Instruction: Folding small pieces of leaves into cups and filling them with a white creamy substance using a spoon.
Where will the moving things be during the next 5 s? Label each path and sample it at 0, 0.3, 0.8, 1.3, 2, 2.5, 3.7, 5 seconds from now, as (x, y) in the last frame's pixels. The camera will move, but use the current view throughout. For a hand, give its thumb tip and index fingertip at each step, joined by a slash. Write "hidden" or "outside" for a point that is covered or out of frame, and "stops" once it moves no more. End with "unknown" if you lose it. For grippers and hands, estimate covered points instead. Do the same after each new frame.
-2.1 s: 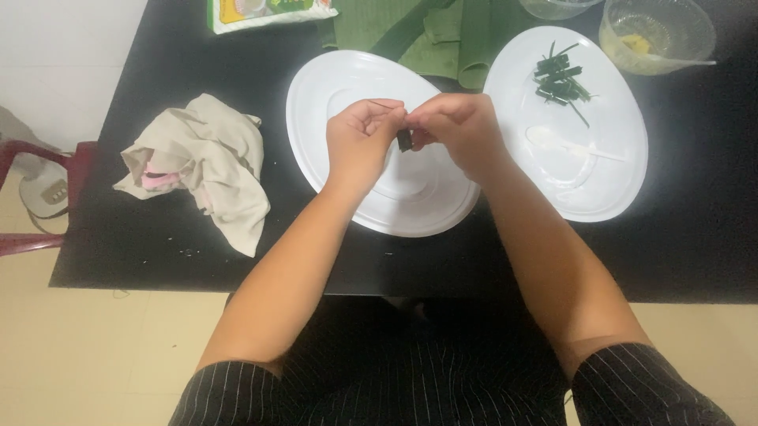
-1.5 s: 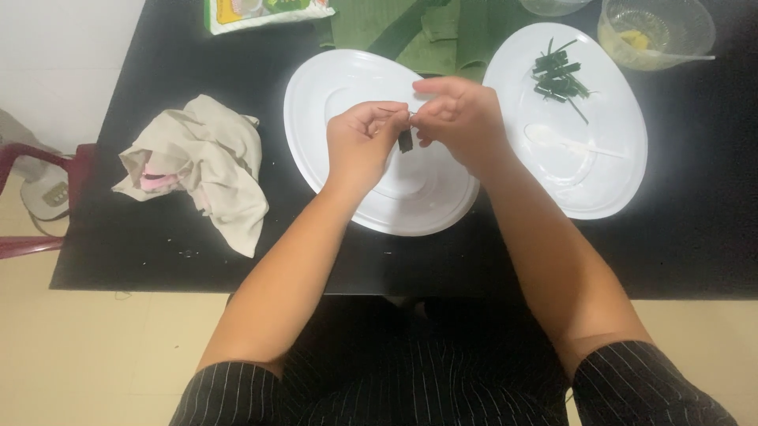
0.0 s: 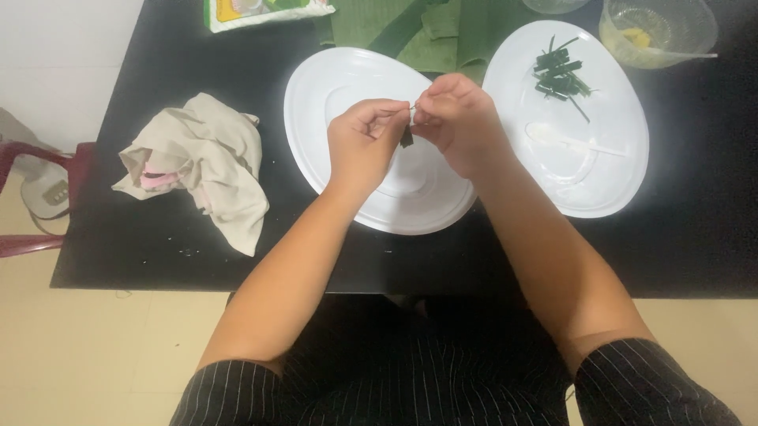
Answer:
small rolled leaf with thin tie: (406, 131) (406, 131) (399, 120) (390, 108) (407, 113) (398, 113) (388, 120) (401, 119)
left hand: (406, 114)/(408, 110) (406, 113)/(408, 109) (393, 103)/(396, 97) (378, 93)/(381, 94) (388, 97)/(391, 98) (378, 96)/(380, 93) (368, 98)/(373, 95) (386, 96)/(389, 106)
right hand: (422, 100)/(430, 94) (425, 97)/(435, 89) (431, 91)/(447, 83) (448, 83)/(466, 80) (417, 108)/(421, 108) (406, 119)/(404, 124) (404, 116)/(401, 124) (414, 111)/(411, 115)

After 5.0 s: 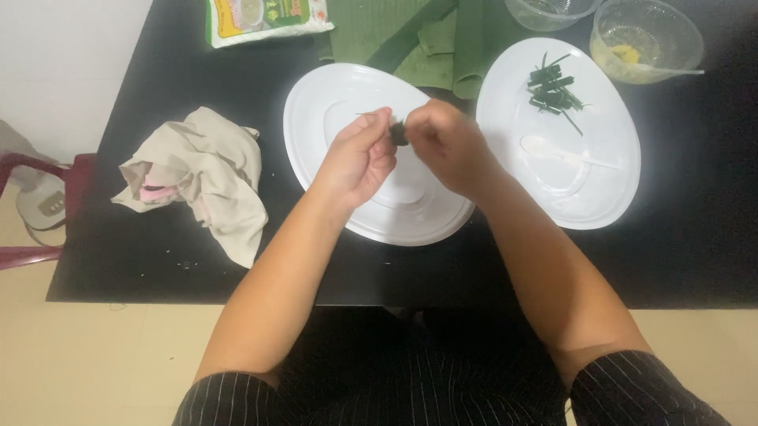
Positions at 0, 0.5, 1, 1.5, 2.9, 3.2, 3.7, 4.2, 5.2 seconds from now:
small rolled leaf with thin tie: (399, 133) (402, 174) (404, 178) (404, 176) (410, 152) (411, 156) (411, 156) (409, 147) (419, 139)
left hand: (384, 110)/(388, 120) (400, 162)/(397, 169) (405, 173)/(403, 167) (408, 168)/(406, 164) (403, 131)/(409, 136) (402, 137)/(408, 138) (383, 142)/(389, 133) (394, 138)/(394, 133) (406, 131)/(410, 133)
right hand: (411, 125)/(409, 129) (409, 154)/(419, 157) (405, 153)/(417, 157) (418, 144)/(412, 138) (400, 143)/(406, 138) (401, 153)/(408, 139) (406, 154)/(403, 148) (411, 132)/(404, 130) (411, 127)/(408, 121)

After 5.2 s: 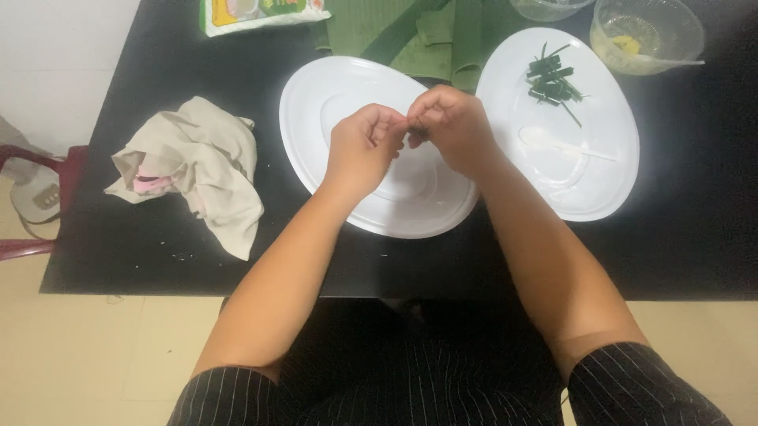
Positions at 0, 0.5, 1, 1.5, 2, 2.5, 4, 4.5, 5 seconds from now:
small rolled leaf with thin tie: (417, 131) (407, 132) (400, 129) (402, 102) (399, 99) (397, 117) (574, 87) hidden hidden
left hand: (404, 124)/(408, 125) (399, 121)/(402, 127) (387, 119)/(392, 124) (373, 108)/(379, 108) (361, 109)/(370, 109) (363, 113)/(371, 112) (388, 119)/(394, 121) (393, 119)/(398, 124) (392, 124)/(387, 123)
right hand: (409, 119)/(407, 114) (406, 121)/(402, 114) (396, 124)/(394, 117) (417, 97)/(413, 96) (424, 96)/(417, 109) (426, 96)/(430, 88) (603, 85)/(590, 85) (591, 107)/(577, 98) (584, 74)/(575, 71)

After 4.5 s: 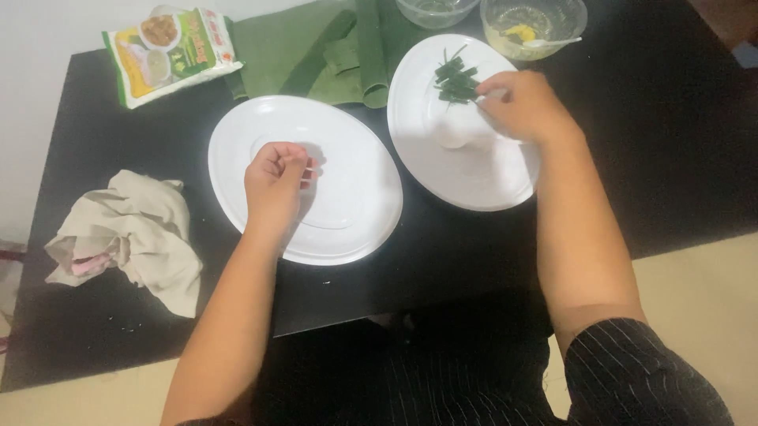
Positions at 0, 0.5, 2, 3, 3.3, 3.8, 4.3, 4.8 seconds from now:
long banana leaf strip: (317, 54) (317, 54) outside (274, 118) (300, 142) (280, 152) (335, 207) (300, 173)
left hand: (299, 154)/(305, 158) (298, 160)/(297, 158) (320, 162)/(322, 147) (282, 147)/(283, 138) (290, 150)/(286, 135) (280, 144)/(270, 123) (322, 171)/(327, 159) (200, 132)/(209, 134)
right hand: (487, 102)/(476, 95) (467, 75)/(459, 74) outside (299, 150)/(304, 149) (306, 151)/(308, 150) (310, 170)/(312, 176) (315, 132)/(319, 134) (317, 192)/(332, 190)

